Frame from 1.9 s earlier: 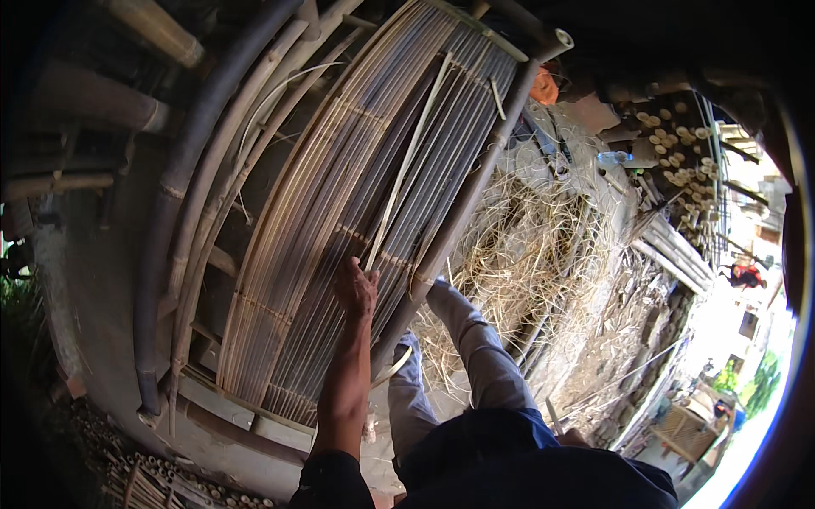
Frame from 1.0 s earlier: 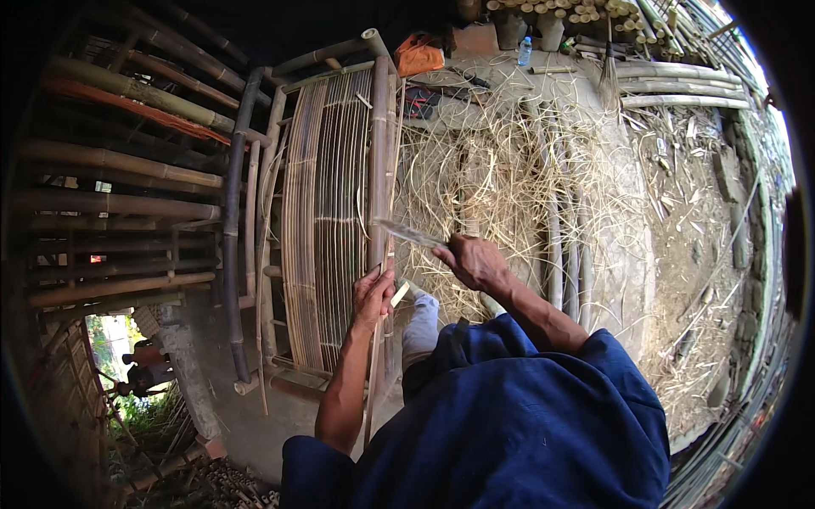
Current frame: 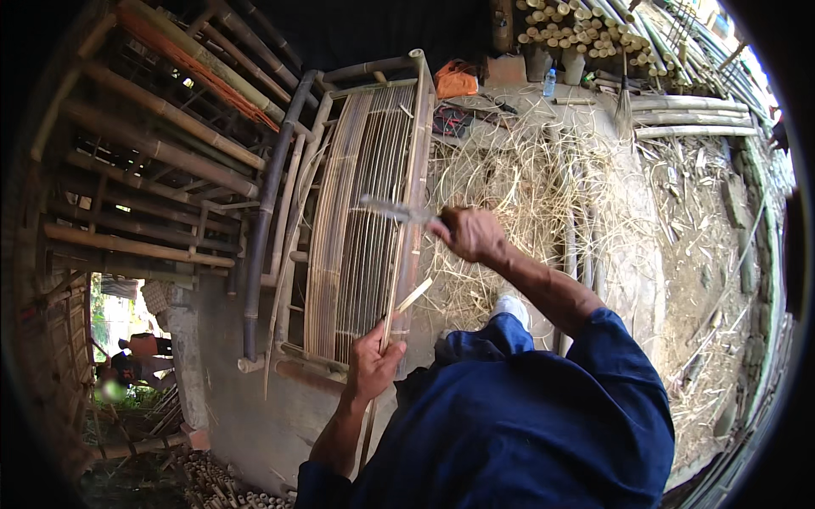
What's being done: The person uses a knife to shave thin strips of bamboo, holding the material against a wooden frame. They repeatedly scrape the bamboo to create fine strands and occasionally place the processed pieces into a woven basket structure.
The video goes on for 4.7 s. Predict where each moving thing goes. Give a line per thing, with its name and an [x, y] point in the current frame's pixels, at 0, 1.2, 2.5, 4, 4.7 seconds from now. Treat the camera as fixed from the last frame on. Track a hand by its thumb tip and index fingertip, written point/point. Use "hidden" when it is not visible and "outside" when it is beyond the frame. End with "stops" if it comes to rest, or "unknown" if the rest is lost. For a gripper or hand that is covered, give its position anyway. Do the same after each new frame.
large knife with dark handle: [410, 214] [413, 160] [430, 17] outside [426, 63]
long thin bamboo strip: [393, 286] [415, 137] [391, 177] [390, 173] [416, 132]
left hand: [402, 341]/[398, 310] [442, 137]/[406, 133] [388, 332]/[368, 315] [395, 323]/[393, 311] [438, 187]/[413, 166]
right hand: [427, 223]/[452, 220] [439, 165]/[449, 171] [440, 17]/[453, 40] outside/[485, 18] [443, 64]/[452, 82]

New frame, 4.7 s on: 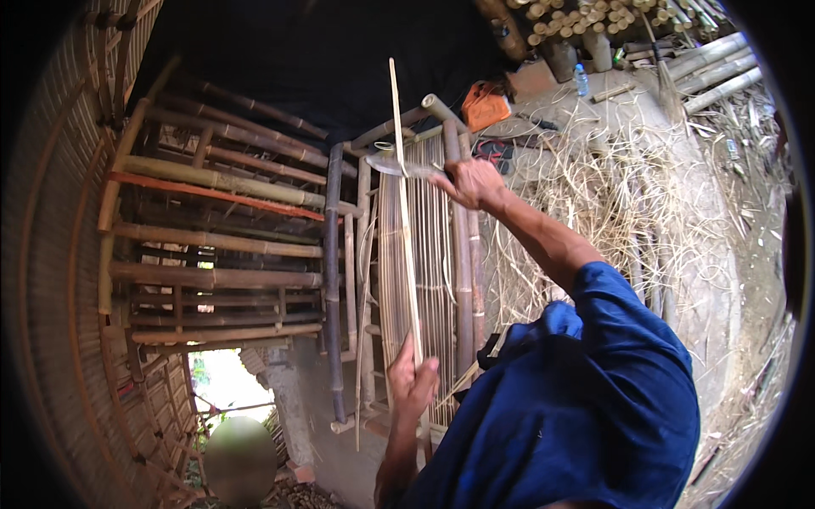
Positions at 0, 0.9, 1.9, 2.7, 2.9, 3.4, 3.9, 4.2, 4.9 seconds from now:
large knife with dark handle: [418, 171] [424, 307] [489, 125] [350, 176] [305, 176] [443, 21] [332, 134] [407, 211] [365, 170]
long thin bamboo strip: [413, 293] [424, 325] [479, 303] [384, 309] [384, 284] [386, 321] [400, 282] [416, 304] [437, 289]
left hand: [435, 360]/[418, 327] [433, 369]/[422, 355] [478, 431]/[468, 414] [332, 232]/[334, 217] [330, 204]/[334, 183] [336, 255]/[346, 235] [369, 255]/[387, 238] [428, 317]/[438, 311] [433, 288]/[458, 286]
right hand: [434, 171]/[456, 177] [439, 290]/[454, 272] [479, 118]/[484, 146] [373, 205]/[386, 197] [341, 151]/[341, 139] [447, 40]/[449, 45] [340, 193]/[355, 190] [392, 233]/[402, 229] [394, 173]/[383, 156]

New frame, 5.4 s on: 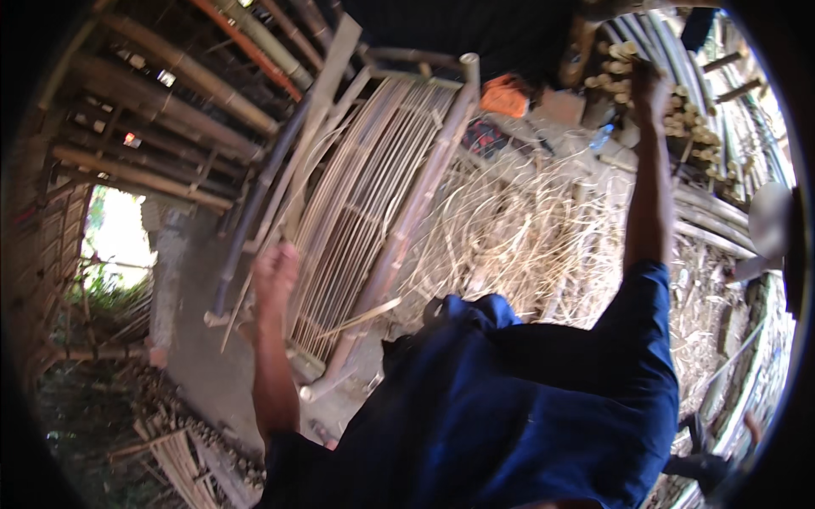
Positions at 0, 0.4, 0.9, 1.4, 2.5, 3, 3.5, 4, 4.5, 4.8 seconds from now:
large knife with dark handle: [641, 70] [488, 223] [568, 143] [543, 118] [429, 202] [400, 218] [511, 93] [430, 155] [418, 156] [459, 105]
long thin bamboo strip: [295, 197] [219, 201] [472, 174] [493, 176] [416, 220] [404, 207] [456, 191] [414, 187] [400, 200] [399, 218]
left hand: [286, 242]/[293, 252] [39, 197]/[51, 169] [347, 246]/[356, 240] [480, 193]/[467, 207] [431, 215]/[428, 201] [420, 217]/[413, 208] [404, 313]/[403, 292] [419, 189]/[426, 187] [398, 236]/[405, 222] [387, 272]/[393, 256]
right hand: [620, 64]/[628, 70] [472, 225]/[474, 237] [544, 132]/[539, 136] [511, 126]/[503, 134] [439, 215]/[463, 214] [417, 231]/[438, 223] [519, 82]/[503, 117] [438, 172]/[463, 177] [447, 150]/[469, 163] [464, 116]/[485, 140]

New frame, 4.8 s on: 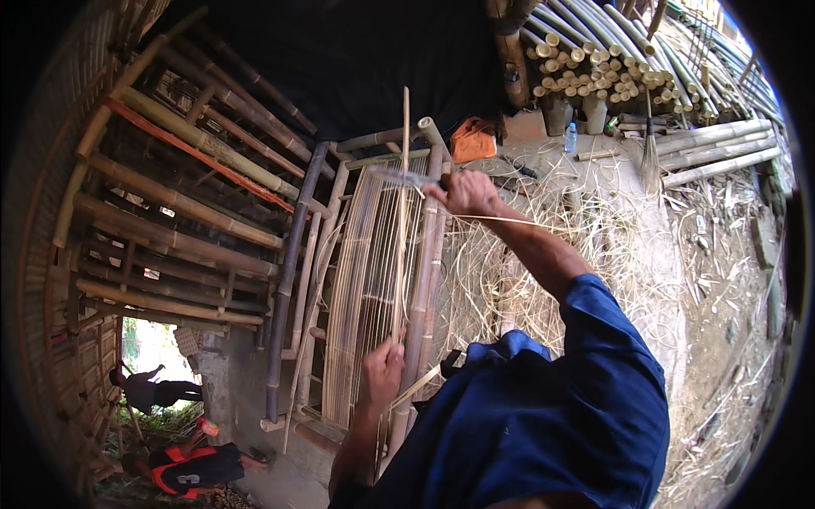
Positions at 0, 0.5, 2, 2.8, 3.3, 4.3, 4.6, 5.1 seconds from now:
large knife with dark handle: [418, 181] [452, 160] [474, 143] [412, 207] [517, 74] [414, 256] [416, 217] [470, 145]
long thin bamboo strip: [397, 299] [403, 291] [439, 242] [413, 256] [426, 270] [401, 276] [403, 274] [437, 256]
left hand: [400, 347]/[403, 332] [395, 357]/[408, 353] [415, 380]/[408, 357] [413, 287]/[408, 270] [383, 404]/[383, 387] [411, 273]/[414, 265] [419, 300]/[412, 280] [408, 402]/[407, 389]
right hand: [424, 190]/[453, 201] [453, 170]/[469, 196] [476, 143]/[467, 174] [433, 203]/[458, 204] [515, 84]/[531, 109] [425, 253]/[450, 253] [427, 217]/[453, 222] [456, 145]/[454, 167]

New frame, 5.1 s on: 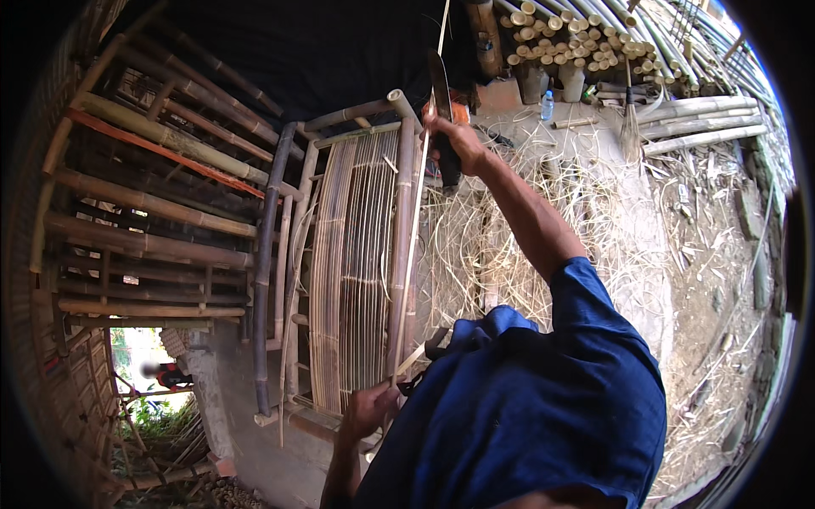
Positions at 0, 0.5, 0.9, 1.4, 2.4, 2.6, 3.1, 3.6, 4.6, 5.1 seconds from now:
large knife with dark handle: [443, 115] [385, 202] [431, 126] [447, 271] [392, 304] [419, 233] [451, 221] [365, 310] [490, 204] [312, 253]
long thin bamboo strip: [414, 235] [386, 263] [401, 288] [423, 331] [376, 387] [386, 400] [403, 403] [379, 359] [187, 303] [262, 300]
left hand: [397, 390]/[395, 376] [389, 264]/[394, 250] [394, 359]/[397, 342] [421, 347]/[433, 346] [387, 432]/[382, 398] [382, 484]/[380, 455] [386, 501]/[383, 475] [380, 375]/[388, 356] [228, 395]/[235, 387] [226, 357]/[228, 351]
right hand: [428, 116]/[426, 139] [394, 205]/[424, 199] [439, 134]/[467, 145] [436, 277]/[446, 291] [403, 320]/[433, 313] [426, 249]/[458, 245] [459, 229]/[466, 255] [370, 336]/[400, 308] [471, 191]/[488, 204] [299, 263]/[310, 273]

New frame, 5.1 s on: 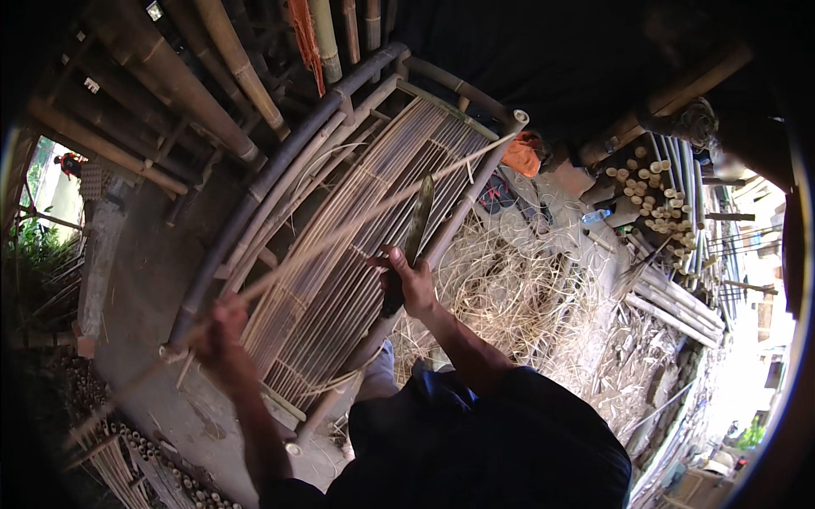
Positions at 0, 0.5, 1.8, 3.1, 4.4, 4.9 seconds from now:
large knife with dark handle: [411, 244] [376, 194] [384, 247] [287, 257] [342, 224] [424, 155]
long thin bamboo strip: [299, 258] [351, 263] [286, 260] [270, 297] [297, 255] [335, 193]
left hand: [205, 323]/[203, 307] [323, 346]/[296, 329] [273, 285]/[269, 289] [249, 322]/[245, 327] [250, 322]/[235, 327] [302, 235]/[298, 229]
right hand: [395, 249]/[382, 259] [359, 201]/[360, 206] [376, 264]/[382, 261] [291, 255]/[288, 244] [356, 240]/[338, 223] [420, 171]/[421, 149]

